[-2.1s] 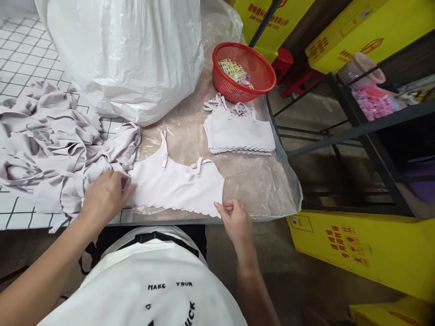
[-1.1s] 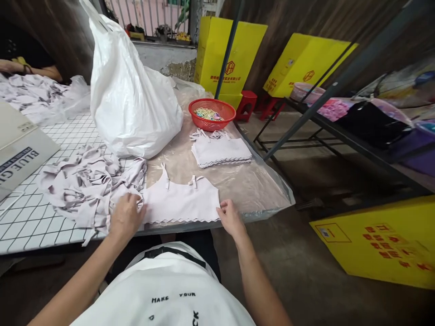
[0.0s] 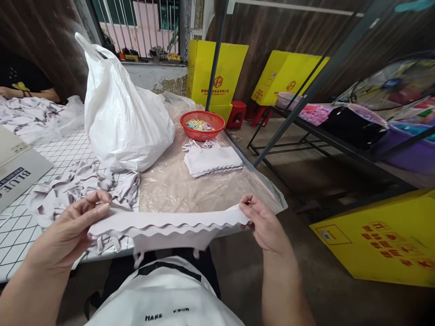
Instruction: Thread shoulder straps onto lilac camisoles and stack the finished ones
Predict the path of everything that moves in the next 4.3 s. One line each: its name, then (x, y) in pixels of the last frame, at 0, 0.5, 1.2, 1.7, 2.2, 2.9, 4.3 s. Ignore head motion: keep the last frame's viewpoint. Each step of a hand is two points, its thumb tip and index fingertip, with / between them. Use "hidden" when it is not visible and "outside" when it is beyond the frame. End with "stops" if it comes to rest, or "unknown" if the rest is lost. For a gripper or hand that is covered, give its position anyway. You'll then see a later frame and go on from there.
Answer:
lilac camisole with scalloped hem: (173, 226) (208, 132) (216, 154) (218, 154) (215, 154) (218, 154) (208, 158)
right hand: (235, 203)/(239, 204) (236, 125)/(240, 125) (239, 157)/(240, 157) (237, 154)/(235, 153) (222, 149)/(221, 147) (226, 137)/(225, 139) (184, 174)/(186, 170)

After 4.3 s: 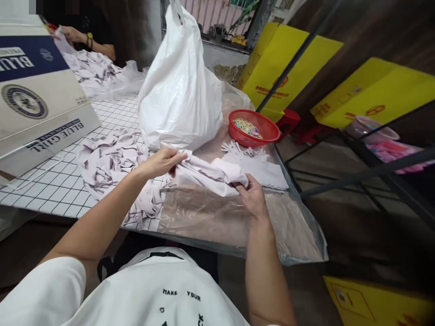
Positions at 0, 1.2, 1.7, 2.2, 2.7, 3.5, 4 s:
lilac camisole with scalloped hem: (211, 175) (214, 205) (214, 185) (221, 190) (196, 213) stops
left hand: (190, 158)/(179, 169) (223, 200)/(222, 192) (241, 150)/(237, 153) (192, 178)/(185, 182) (167, 192)/(160, 197) (218, 195)/(218, 192) (223, 200)/(228, 201)
right hand: (228, 182)/(230, 177) (235, 199)/(235, 205) (223, 184)/(227, 189) (242, 211)/(244, 216) (225, 201)/(230, 202) (230, 224)/(237, 222) (230, 223)/(242, 215)

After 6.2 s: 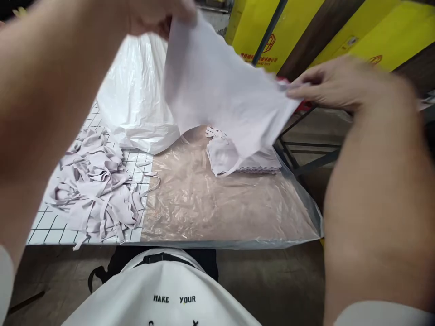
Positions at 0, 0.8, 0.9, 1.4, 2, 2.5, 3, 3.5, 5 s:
lilac camisole with scalloped hem: hidden (190, 218) (189, 219) (190, 222) (189, 225) (188, 219) (188, 227) (189, 228) (186, 222)

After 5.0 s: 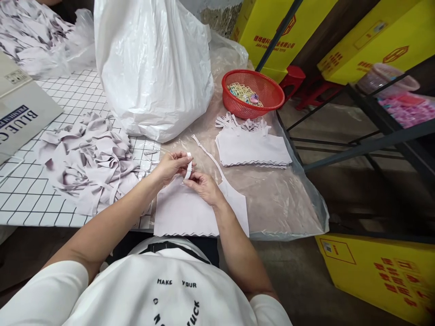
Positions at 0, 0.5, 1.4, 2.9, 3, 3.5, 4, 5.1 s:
left hand: (196, 157)/(188, 160) (186, 159)/(185, 160) (188, 198)/(186, 194) (185, 195)/(180, 197) (184, 193)/(184, 190) (188, 172)/(186, 167) (183, 152)/(184, 148) (216, 181)/(215, 174)
right hand: (182, 181)/(185, 183) (183, 182)/(188, 183) (190, 179)/(193, 183) (185, 192)/(189, 195) (185, 191)/(189, 194) (185, 191)/(189, 193) (184, 189)/(187, 189) (219, 160)/(222, 158)

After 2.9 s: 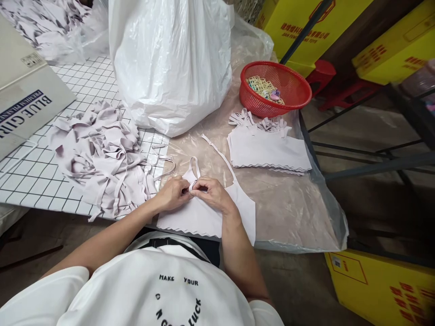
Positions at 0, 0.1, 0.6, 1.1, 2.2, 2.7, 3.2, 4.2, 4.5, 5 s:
lilac camisole with scalloped hem: (204, 216) (203, 215) (205, 214) (204, 213) (209, 213) (212, 215) (211, 216) (214, 217) stops
left hand: (190, 194)/(185, 196) (189, 192)/(190, 189) (196, 170)/(194, 165) (192, 149)/(193, 145) (224, 182)/(224, 175) (236, 182)/(238, 185) (240, 184)/(244, 188) (235, 184)/(242, 183) (253, 206)/(258, 204) (255, 206)/(252, 209)
right hand: (190, 191)/(195, 194) (190, 191)/(195, 194) (191, 190)/(194, 193) (189, 188)/(193, 188) (230, 160)/(234, 158) (288, 170)/(292, 158) (278, 189)/(274, 189) (290, 221)/(276, 224) (274, 195)/(261, 198) (263, 190)/(254, 193)

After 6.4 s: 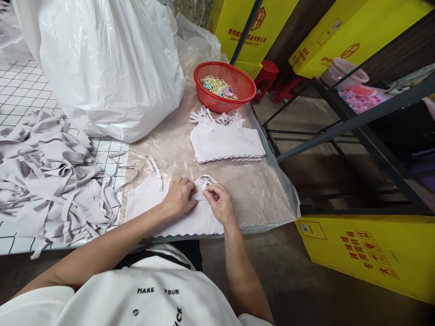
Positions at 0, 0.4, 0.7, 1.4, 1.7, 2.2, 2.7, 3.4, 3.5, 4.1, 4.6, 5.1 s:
lilac camisole with scalloped hem: (181, 217) (180, 219) (180, 219) (179, 216) (174, 212) (175, 211) (183, 265) (245, 81) (242, 92) (229, 145) (227, 144) (226, 141)
left hand: (193, 199)/(194, 195) (192, 196)/(194, 198) (193, 195)/(195, 198) (183, 196)/(182, 194) (122, 220)/(110, 222) (126, 223)/(121, 221) (121, 238)/(109, 237) (200, 59)/(201, 52) (204, 81)/(205, 77) (212, 152)/(198, 156) (205, 136)/(197, 140) (212, 144)/(211, 132)
right hand: (204, 191)/(204, 195) (204, 191)/(203, 195) (203, 193)/(202, 197) (207, 193)/(205, 191) (221, 219)/(229, 221) (217, 220)/(223, 223) (251, 230)/(253, 231) (289, 80)/(289, 79) (282, 90)/(282, 90) (258, 146)/(264, 148) (259, 136)/(258, 139) (251, 136)/(252, 130)

